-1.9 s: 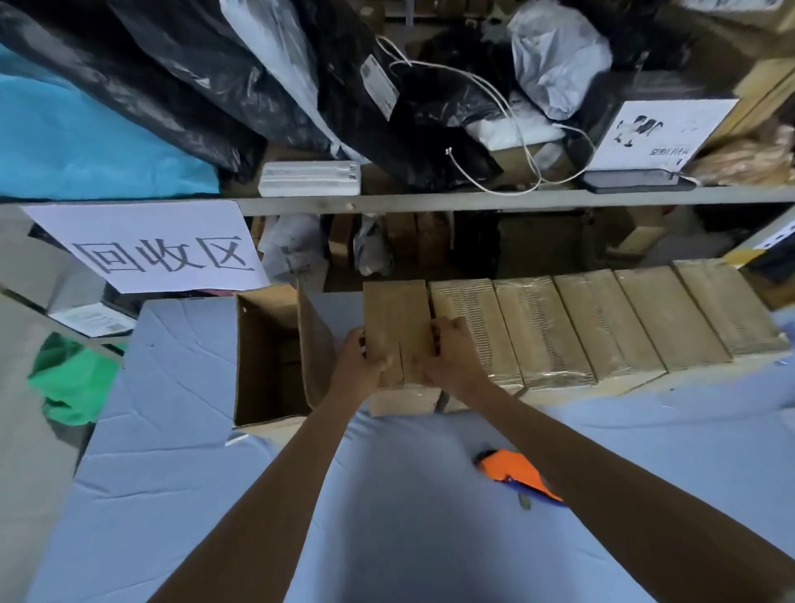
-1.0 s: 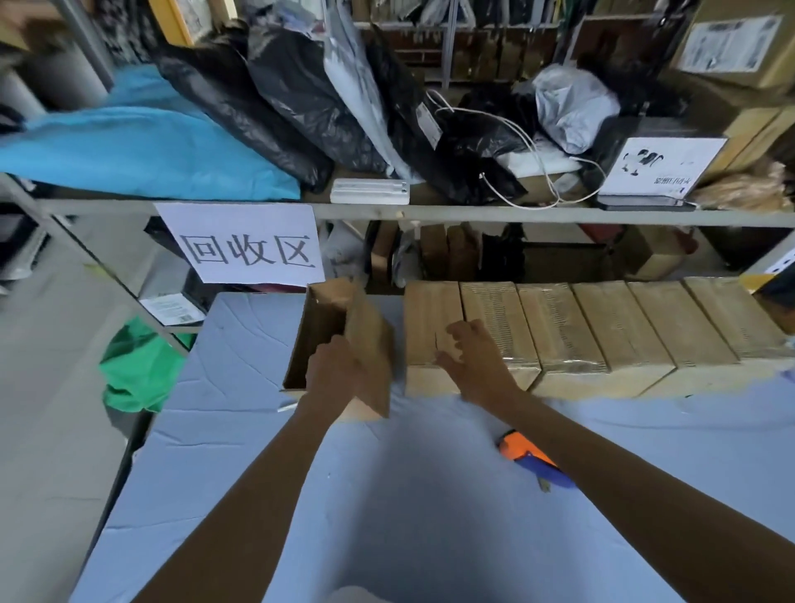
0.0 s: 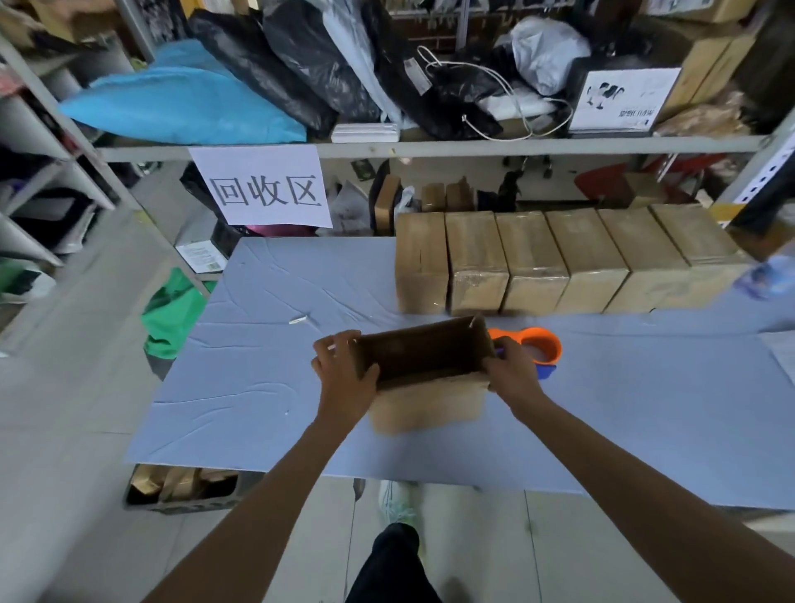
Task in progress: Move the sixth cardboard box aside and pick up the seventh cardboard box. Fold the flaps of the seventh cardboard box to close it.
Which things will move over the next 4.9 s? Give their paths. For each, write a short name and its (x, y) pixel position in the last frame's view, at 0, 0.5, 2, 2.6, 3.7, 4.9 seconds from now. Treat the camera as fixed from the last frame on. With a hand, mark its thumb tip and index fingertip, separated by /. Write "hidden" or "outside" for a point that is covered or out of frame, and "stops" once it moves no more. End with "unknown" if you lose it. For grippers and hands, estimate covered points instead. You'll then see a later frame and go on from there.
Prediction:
brown cardboard box with flaps: (425, 375) (432, 378) (436, 376) (434, 373) (434, 370) (440, 350)
left hand: (372, 365)/(362, 338) (376, 349)/(366, 337) (401, 384)/(392, 359) (403, 376)/(367, 322) (398, 349)/(380, 342) (397, 333)/(384, 326)
right hand: (487, 362)/(483, 353) (493, 361)/(489, 324) (478, 393)/(484, 352) (491, 366)/(502, 308) (473, 351)/(495, 330) (508, 376)/(521, 357)

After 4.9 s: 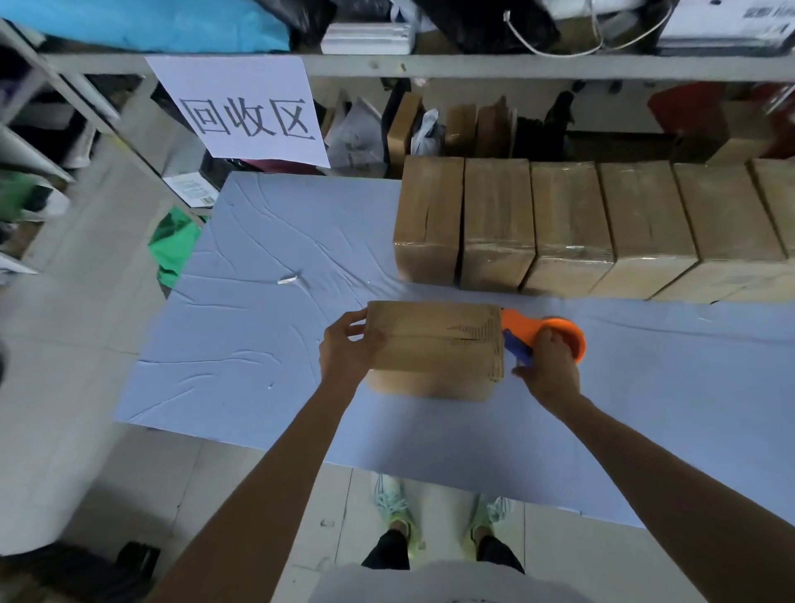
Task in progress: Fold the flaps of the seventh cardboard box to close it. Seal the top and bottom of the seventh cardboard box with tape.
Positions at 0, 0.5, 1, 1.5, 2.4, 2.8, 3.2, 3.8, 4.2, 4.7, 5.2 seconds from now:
brown cardboard box with flaps: (435, 348) (443, 349) (486, 360) (485, 372) stops
orange and blue tape dispenser: (542, 337) (559, 286) (500, 306) (500, 309) (489, 313) (482, 320) (477, 326) (485, 336) stops
left hand: (385, 324)/(373, 311) (400, 325)/(385, 312) (438, 308)/(425, 306) (448, 278)/(449, 295) (429, 310)/(437, 309) (414, 323)/(423, 328) (409, 334)/(422, 339) (391, 339)/(399, 337) (409, 340)/(412, 341) (416, 337)/(398, 332) (426, 333)/(420, 327)
right hand: (516, 371)/(535, 352) (560, 311)/(573, 298) (510, 337)/(512, 301) (515, 342)/(510, 304) (480, 341)/(488, 288) (465, 337)/(477, 293) (459, 345)/(474, 301) (469, 358)/(482, 314) (471, 358)/(483, 313) (471, 355)/(484, 311) (469, 353)/(481, 302)

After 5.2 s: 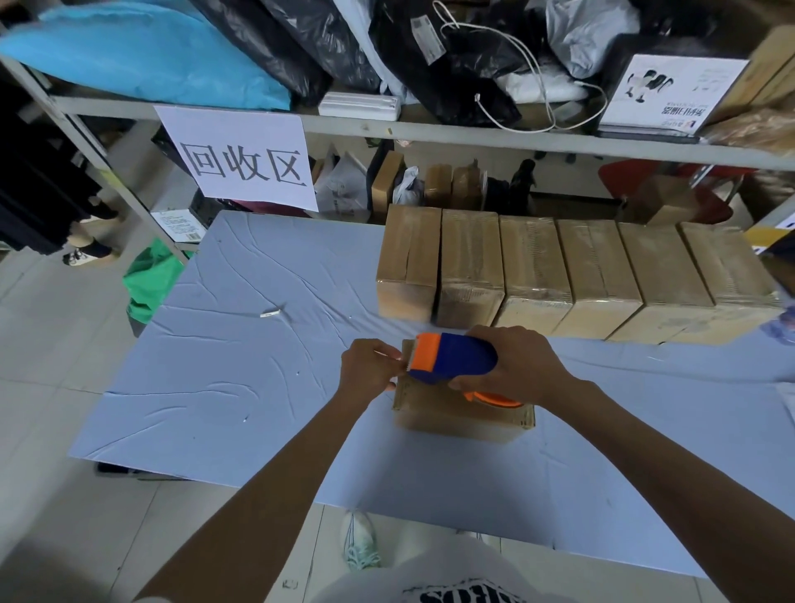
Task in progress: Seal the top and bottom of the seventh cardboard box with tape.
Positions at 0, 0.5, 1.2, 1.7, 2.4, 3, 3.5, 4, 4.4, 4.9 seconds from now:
brown cardboard box with flaps: (463, 400) (463, 400) (464, 393) (423, 384) (421, 386) (425, 378) (389, 369) stops
orange and blue tape dispenser: (461, 363) (457, 363) (516, 376) (464, 369) (463, 365) (517, 368) (476, 360) (517, 363) (522, 356) (497, 363)
left hand: (405, 363)/(400, 358) (398, 359)/(399, 358) (407, 358)/(395, 369) (365, 356)/(359, 363) (403, 369)/(409, 361) (422, 364)/(425, 362) (406, 352)/(418, 351) (421, 363)/(422, 355) (449, 359)/(428, 341) (447, 366)/(428, 344)
right hand: (446, 379)/(457, 333) (441, 374)/(447, 328) (500, 389)/(493, 336) (444, 381)/(451, 342) (441, 375)/(449, 335) (494, 380)/(496, 335) (456, 372)/(461, 330) (504, 381)/(502, 339) (509, 377)/(506, 333) (476, 383)/(481, 347)

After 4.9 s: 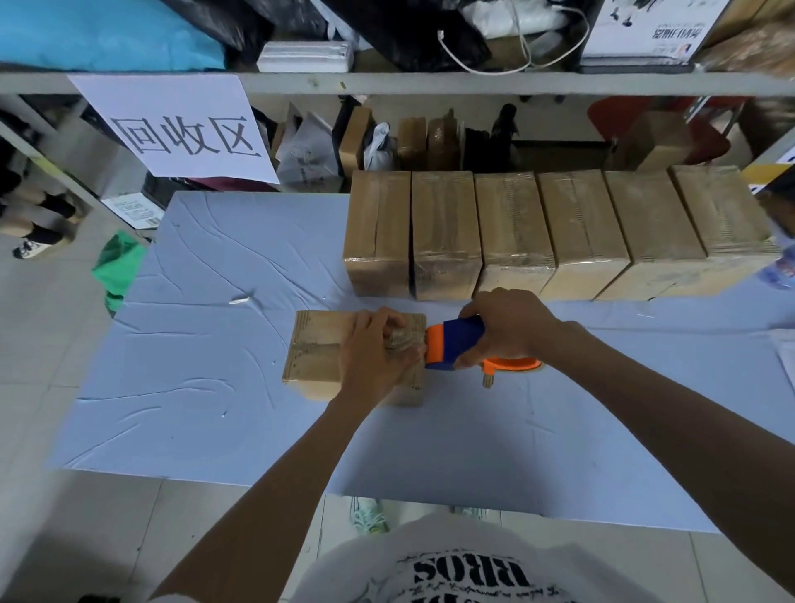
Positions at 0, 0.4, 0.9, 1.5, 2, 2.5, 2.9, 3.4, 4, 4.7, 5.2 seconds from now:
brown cardboard box with flaps: (355, 357) (356, 356) (355, 355) (357, 356) (361, 350) (361, 352) (363, 354) (348, 367) (374, 390) (351, 388) (352, 393)
orange and blue tape dispenser: (472, 344) (475, 352) (495, 339) (473, 339) (480, 361) (480, 361) (480, 361) (480, 361) (480, 361) (469, 344) (474, 336)
left hand: (423, 347)/(402, 326) (420, 343)/(407, 307) (427, 332)/(403, 310) (339, 318)/(335, 290) (325, 332)/(293, 332) (296, 332)/(297, 339) (290, 347)/(297, 353) (338, 352)/(331, 312) (389, 348)/(357, 318) (403, 373)/(348, 313) (409, 351)/(429, 322)
right hand: (453, 365)/(458, 325) (468, 370)/(477, 340) (491, 367)/(490, 325) (462, 357)/(467, 340) (412, 321)/(429, 339) (411, 318)/(427, 331) (411, 323)/(422, 340) (398, 323)/(391, 311) (408, 360)/(417, 334) (473, 363)/(473, 345) (485, 356)/(479, 347)

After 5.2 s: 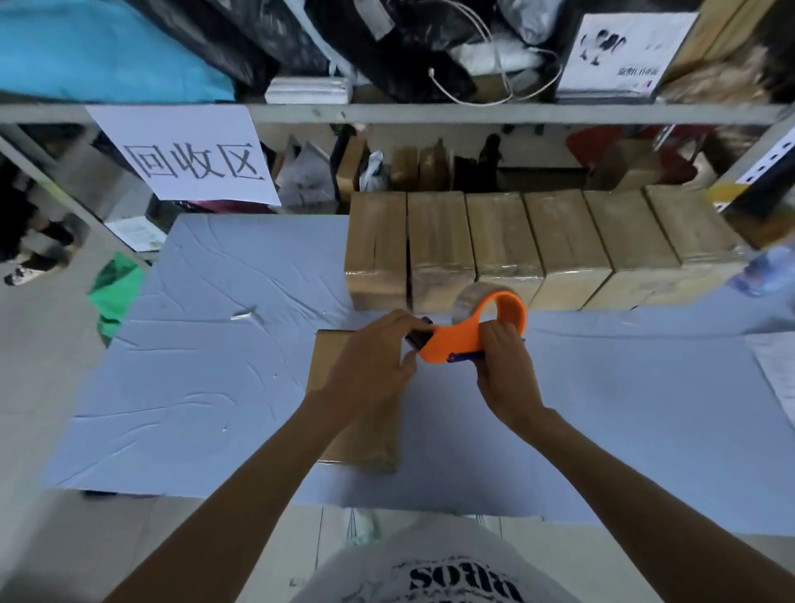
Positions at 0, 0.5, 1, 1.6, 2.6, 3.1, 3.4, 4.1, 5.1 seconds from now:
orange and blue tape dispenser: (472, 331) (449, 336) (445, 339) (450, 336) (442, 302) (477, 308) (483, 308) (482, 313) (489, 321)
left hand: (411, 353)/(428, 326) (391, 326)/(408, 317) (386, 334)/(401, 327) (392, 327)/(395, 322) (374, 300)/(388, 296) (357, 322)/(371, 327) (375, 327)/(373, 326) (387, 331)/(384, 323) (407, 332)/(340, 297)
right hand: (481, 360)/(476, 351) (461, 353)/(461, 312) (448, 365)/(446, 321) (451, 360)/(451, 316) (430, 329)/(437, 294) (463, 340)/(467, 306) (474, 339)/(479, 307) (470, 344)/(478, 312) (468, 342)/(479, 311)

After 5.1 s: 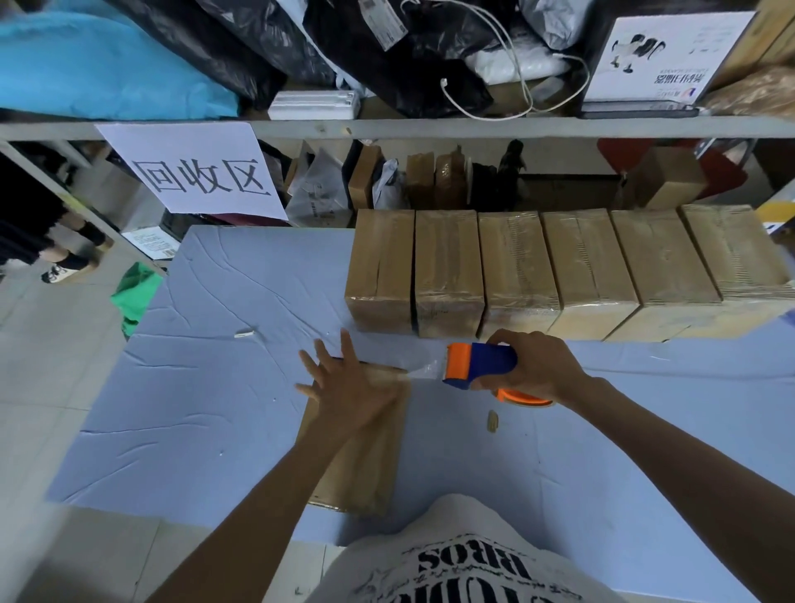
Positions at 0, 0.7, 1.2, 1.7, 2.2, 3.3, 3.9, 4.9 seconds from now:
brown cardboard box with flaps: (354, 433) (379, 421) (345, 427) (338, 418) (342, 417) (342, 413) (350, 395) (364, 408)
orange and blue tape dispenser: (492, 369) (456, 358) (393, 357) (456, 369) (423, 375) (461, 412) stops
left hand: (408, 367)/(339, 324) (396, 375)/(362, 338) (411, 399)/(327, 339) (392, 388)/(326, 330) (396, 394)/(329, 334) (337, 358)/(310, 333) (296, 345)/(296, 342) (334, 353)/(331, 355)
right hand: (471, 383)/(487, 346) (432, 365)/(456, 341) (369, 356)/(410, 340) (437, 373)/(461, 350) (420, 382)/(439, 359) (380, 367)/(383, 389) (376, 346)/(374, 335) (389, 363)/(396, 367)

